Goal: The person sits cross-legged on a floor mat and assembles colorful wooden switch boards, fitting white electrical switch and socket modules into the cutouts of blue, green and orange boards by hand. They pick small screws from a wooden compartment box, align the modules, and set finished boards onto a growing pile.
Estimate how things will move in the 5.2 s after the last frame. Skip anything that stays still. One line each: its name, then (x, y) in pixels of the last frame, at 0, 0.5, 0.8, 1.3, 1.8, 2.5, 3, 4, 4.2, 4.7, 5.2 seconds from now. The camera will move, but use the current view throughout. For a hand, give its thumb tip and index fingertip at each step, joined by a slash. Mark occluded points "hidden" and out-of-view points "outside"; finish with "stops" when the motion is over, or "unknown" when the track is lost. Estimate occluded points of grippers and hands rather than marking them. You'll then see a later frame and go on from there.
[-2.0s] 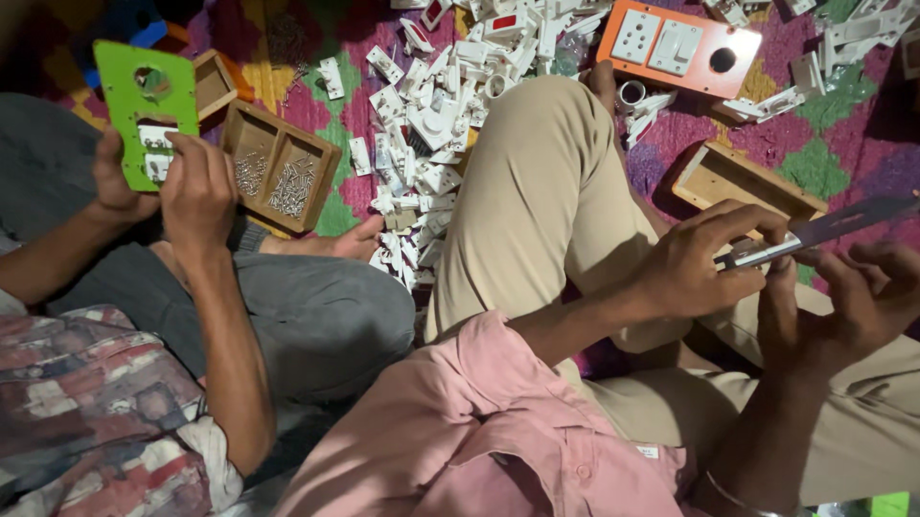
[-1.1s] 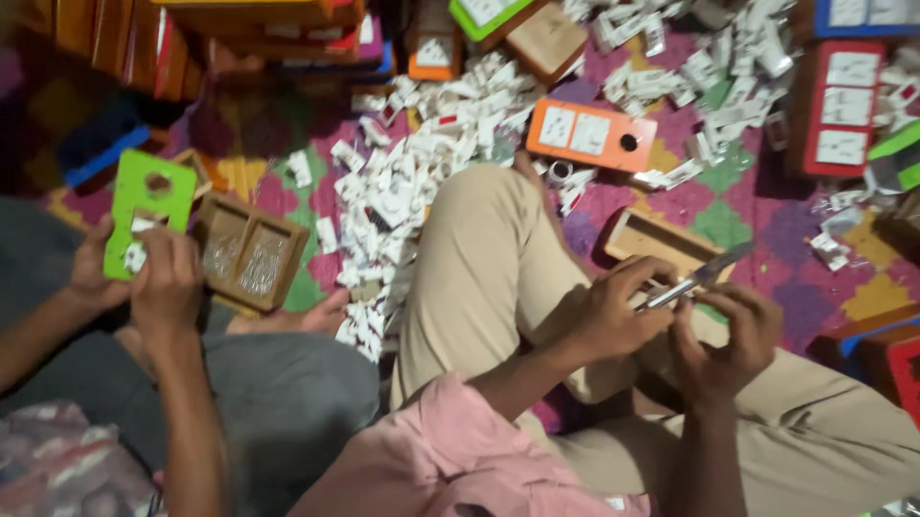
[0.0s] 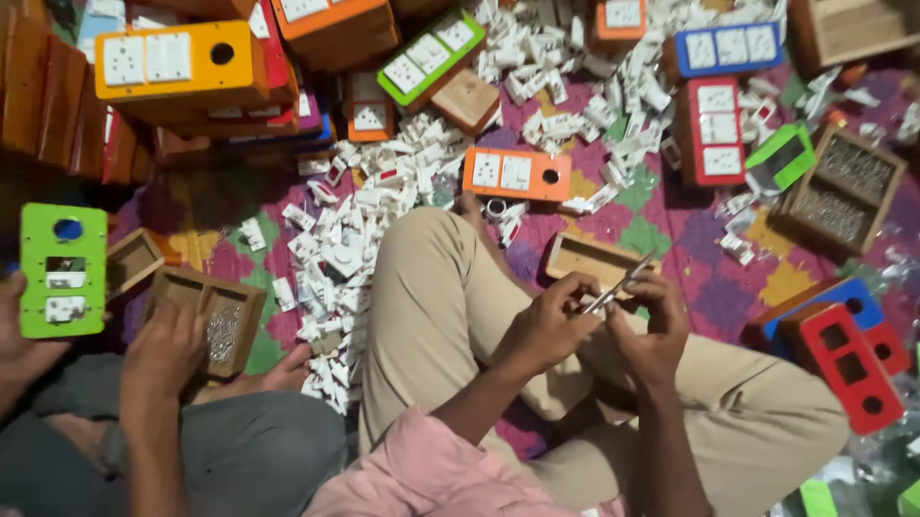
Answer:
blue switch board plate with white switches: (617, 287) (592, 304) (588, 262) (661, 245) (690, 280) (640, 280) (643, 281) (508, 155) (522, 143) (462, 120) (436, 116)
left hand: (594, 317)/(594, 295) (575, 322)/(579, 296) (565, 291)/(576, 248) (620, 273)/(634, 217) (641, 253)/(668, 195) (622, 273)/(598, 239) (593, 248)/(596, 240) (448, 166)/(443, 151) (464, 161)/(471, 150) (427, 158)/(416, 137) (390, 165)/(388, 149)
right hand: (609, 308)/(634, 286) (612, 312)/(622, 289) (710, 317)/(699, 285) (723, 318)/(692, 302) (744, 338)/(724, 317) (705, 310)/(689, 299) (712, 304)/(691, 292) (713, 306)/(711, 305) (704, 288)/(694, 288) (637, 286)/(643, 286) (591, 245)/(605, 252)

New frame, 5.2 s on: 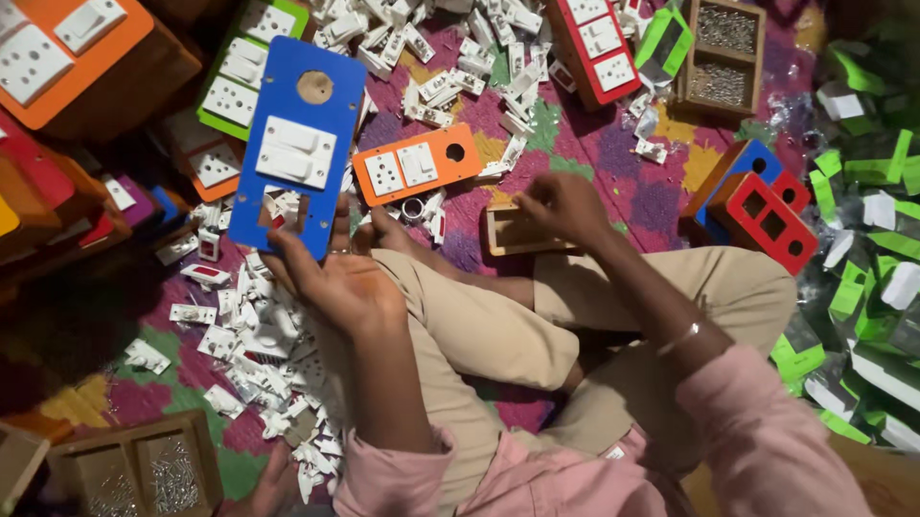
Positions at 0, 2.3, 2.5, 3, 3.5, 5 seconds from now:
blue switch board plate with white switches: (298, 148) (281, 182) (272, 176) (272, 190) (286, 178) (588, 210)
white socket module: hidden hidden (412, 7) (398, 49) (398, 49) hidden
left hand: (272, 235)/(259, 208) (257, 272)/(251, 252) (251, 268)/(242, 243) (253, 278)/(243, 255) (275, 255)/(251, 243) (536, 255)/(526, 200)
right hand: (518, 200)/(533, 200) outside/(394, 4) (445, 9)/(454, 23) (430, 30)/(445, 32) unknown

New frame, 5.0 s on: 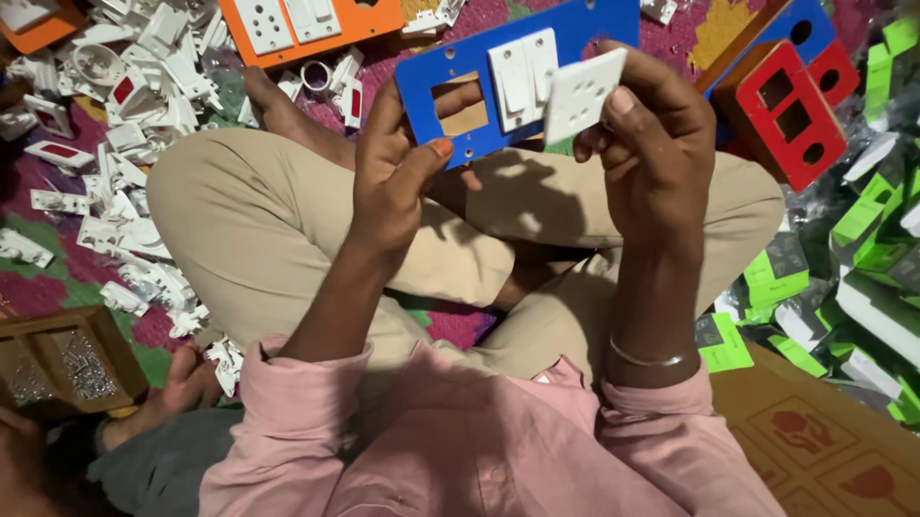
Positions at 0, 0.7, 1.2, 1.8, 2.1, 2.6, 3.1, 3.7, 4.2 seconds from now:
blue switch board plate with white switches: (517, 79) (551, 146) (549, 153) (563, 156) (558, 153) (542, 157) (542, 158) (535, 166) (534, 168)
white socket module: (584, 96) (531, 154) (670, 108) (516, 164) (503, 153) (492, 158) (489, 157) (478, 160) (474, 161)
left hand: (443, 142)/(433, 61) (466, 176)/(477, 89) (471, 181)/(482, 97) (492, 187)/(487, 109) (481, 175)/(474, 108) (465, 155)/(471, 109) (475, 156)/(478, 113) (472, 144)/(470, 109) (472, 145)/(472, 110)
right hand: (621, 98)/(605, 64) (570, 141)/(567, 119) (710, 87)/(706, 93) (533, 153)/(545, 126) (505, 184)/(531, 104) (498, 217)/(519, 123) (497, 201)/(523, 130) (483, 203)/(507, 138) (475, 208)/(498, 135)

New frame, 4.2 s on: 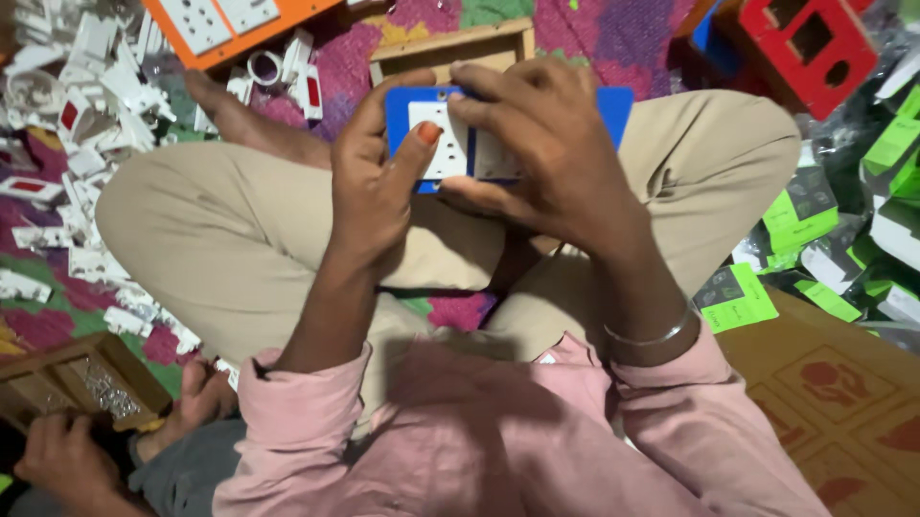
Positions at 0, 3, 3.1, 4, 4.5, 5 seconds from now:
blue switch board plate with white switches: (506, 138) (435, 83) (465, 91) (500, 121) (503, 123) (472, 110)
white socket module: (438, 139) (374, 103) (406, 105) (452, 129) (467, 135) (411, 123)
left hand: (433, 122)/(430, 81) (362, 86)/(355, 55) (391, 90)/(387, 57) (453, 121)/(445, 83) (467, 127)/(458, 91) (406, 102)/(391, 63)

